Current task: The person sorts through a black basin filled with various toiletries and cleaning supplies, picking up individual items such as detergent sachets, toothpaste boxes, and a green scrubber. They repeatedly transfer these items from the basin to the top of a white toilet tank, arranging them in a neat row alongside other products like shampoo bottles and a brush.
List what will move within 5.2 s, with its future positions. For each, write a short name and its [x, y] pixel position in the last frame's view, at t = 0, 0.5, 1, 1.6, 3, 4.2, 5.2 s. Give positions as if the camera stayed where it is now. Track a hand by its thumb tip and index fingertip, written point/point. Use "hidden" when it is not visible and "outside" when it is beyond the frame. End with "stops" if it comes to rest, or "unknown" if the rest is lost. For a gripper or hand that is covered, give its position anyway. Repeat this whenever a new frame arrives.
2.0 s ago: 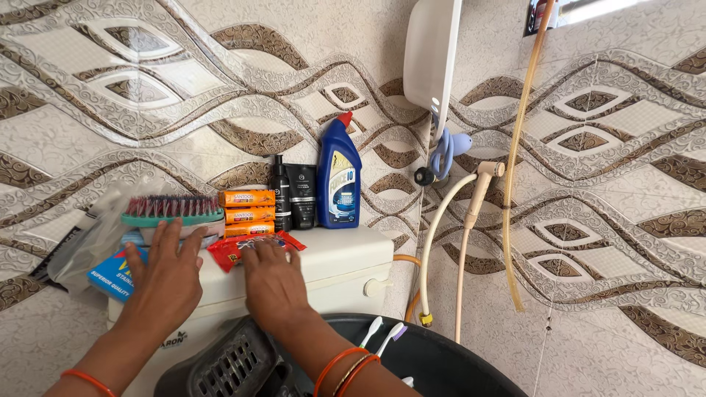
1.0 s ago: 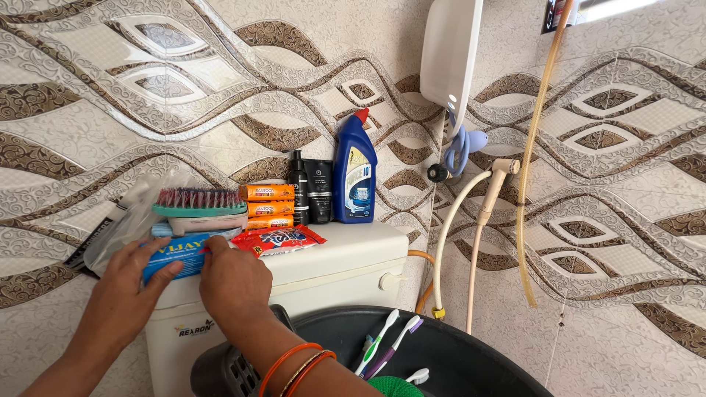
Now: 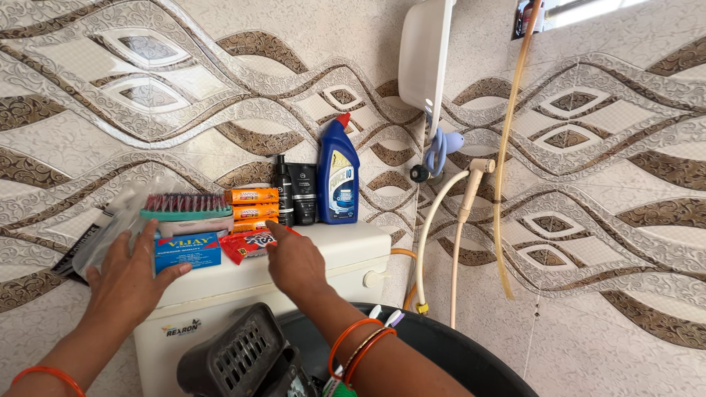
red Surf Excel detergent sachet: hidden hidden hidden hidden outside outside [435, 379]
left hand: [191, 266]/[150, 221] [238, 264]/[249, 229] [245, 257]/[252, 238] [255, 278]/[271, 246] outside [486, 376]/[464, 350] [401, 317]/[405, 349]
right hand: [269, 250]/[269, 222] [304, 265]/[290, 251] [310, 262]/[304, 264] [336, 292]/[319, 287] outside [471, 376]/[465, 367] [423, 332]/[423, 325]

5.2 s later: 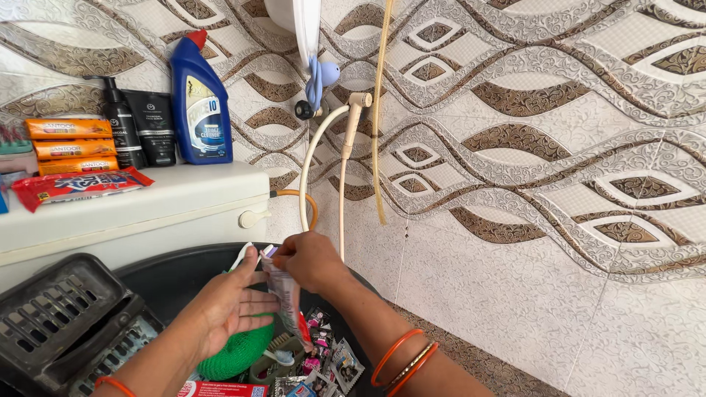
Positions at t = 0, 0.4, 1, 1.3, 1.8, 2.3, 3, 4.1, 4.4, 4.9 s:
red Surf Excel detergent sachet: [288, 302] [251, 304] [247, 273] [261, 272] [250, 268] [229, 264] [220, 270] [206, 272] [206, 283] [217, 287]
left hand: [251, 249]/[268, 281] [226, 269]/[238, 271] [205, 259]/[220, 261] [217, 267]/[237, 282] [227, 259]/[237, 274] [202, 254]/[209, 266] [196, 251]/[196, 263] [187, 244]/[183, 250] [198, 250]/[194, 249] [217, 251]/[211, 249]
right hand: [277, 262]/[281, 256] [236, 277]/[241, 276] [278, 244]/[264, 255] [280, 248]/[280, 254] [271, 241]/[274, 245] [245, 237]/[244, 238] [236, 242]/[234, 244] [241, 243]/[245, 245] [231, 250]/[236, 246] [224, 257]/[232, 256]

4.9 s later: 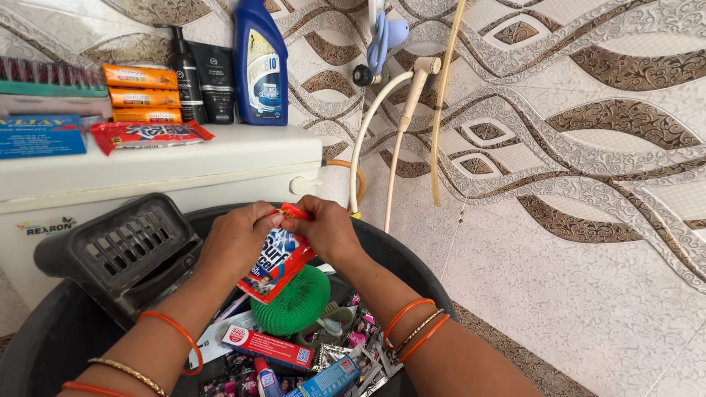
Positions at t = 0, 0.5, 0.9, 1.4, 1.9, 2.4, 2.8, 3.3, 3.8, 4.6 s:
red Surf Excel detergent sachet: [276, 254] [291, 225] [265, 224] [271, 220] [281, 201] [267, 207] [274, 244] [283, 262] [281, 270] [281, 262]
left hand: [280, 217]/[272, 215] [270, 214]/[266, 207] [238, 197]/[238, 200] [244, 196]/[242, 201] [269, 216]/[266, 219] [244, 191]/[244, 190] [270, 215]/[266, 213] [285, 226]/[278, 222] [283, 229]/[275, 233] [275, 219]/[264, 227]
right hand: [285, 224]/[291, 224] [316, 195]/[316, 199] [288, 226]/[293, 215] [301, 221]/[302, 217] [308, 212]/[307, 215] [291, 231]/[292, 233] [294, 215]/[302, 211] [299, 219]/[303, 222] [289, 231]/[296, 225] [311, 221]/[318, 224]

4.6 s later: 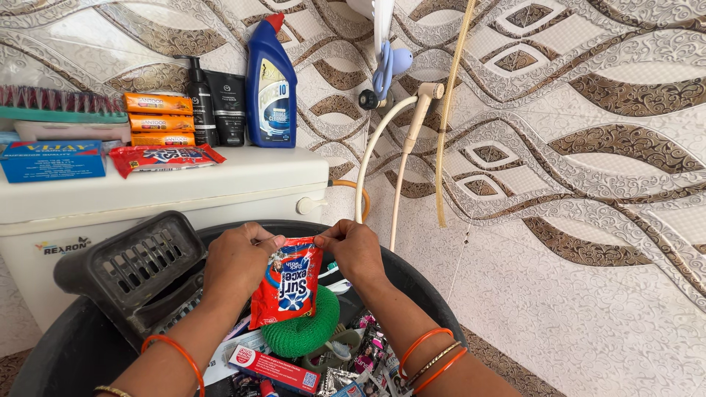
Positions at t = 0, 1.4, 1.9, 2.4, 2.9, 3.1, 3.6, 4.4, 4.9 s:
red Surf Excel detergent sachet: [288, 281] [294, 278] [293, 276] [298, 275] [296, 277] [289, 286] [277, 246] [280, 242] [288, 233]
left hand: [283, 239]/[272, 246] [284, 238]/[272, 246] [286, 265]/[273, 257] [293, 269]/[278, 265] [299, 264]/[286, 253] [299, 265]/[292, 252] [269, 226]/[268, 223] [256, 242]/[253, 238] [271, 255]/[272, 252]
right hand: [317, 240]/[324, 244] [298, 254]/[317, 249] [305, 243]/[309, 239] [301, 244]/[304, 239] [297, 246]/[298, 237] [290, 252]/[287, 243] [302, 244]/[334, 215] [309, 249]/[307, 249] [324, 223]/[331, 213]

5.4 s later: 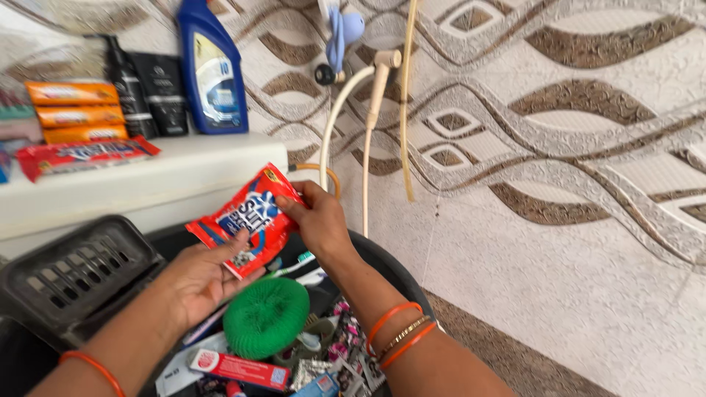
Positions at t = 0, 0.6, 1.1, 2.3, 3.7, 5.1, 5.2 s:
red Surf Excel detergent sachet: [249, 221] [206, 214] [198, 198] [125, 168] [97, 143] [128, 148] [123, 146]
left hand: [242, 234]/[248, 234] [197, 209]/[214, 206] [203, 196]/[206, 195] [118, 181]/[121, 181] [71, 145]/[76, 145] [150, 148]/[132, 149] [141, 147]/[123, 144]
right hand: [279, 197]/[281, 192] [237, 187]/[246, 184] [245, 189]/[262, 188] [212, 166]/[217, 161] [158, 152]/[165, 146] [186, 179]/[180, 137] [188, 185]/[180, 143]

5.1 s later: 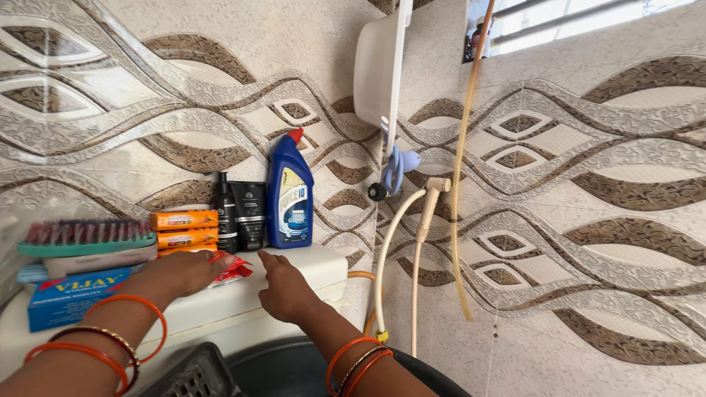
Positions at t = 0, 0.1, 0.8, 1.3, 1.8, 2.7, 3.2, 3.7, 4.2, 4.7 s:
red Surf Excel detergent sachet: [224, 265] [221, 264] [200, 271] stops
green mesh scrubber: outside outside outside outside outside outside outside outside outside [335, 361]
left hand: [233, 259]/[211, 257] [227, 259]/[205, 252] [175, 292]/[184, 261] outside/[311, 389] outside outside outside/[350, 388] outside/[346, 392] [301, 385]/[325, 367] [308, 381]/[330, 366]
right hand: [268, 294]/[264, 251] [269, 300]/[264, 257] [245, 368]/[232, 321] outside outside outside outside outside outside/[368, 389] [371, 359]/[365, 351]

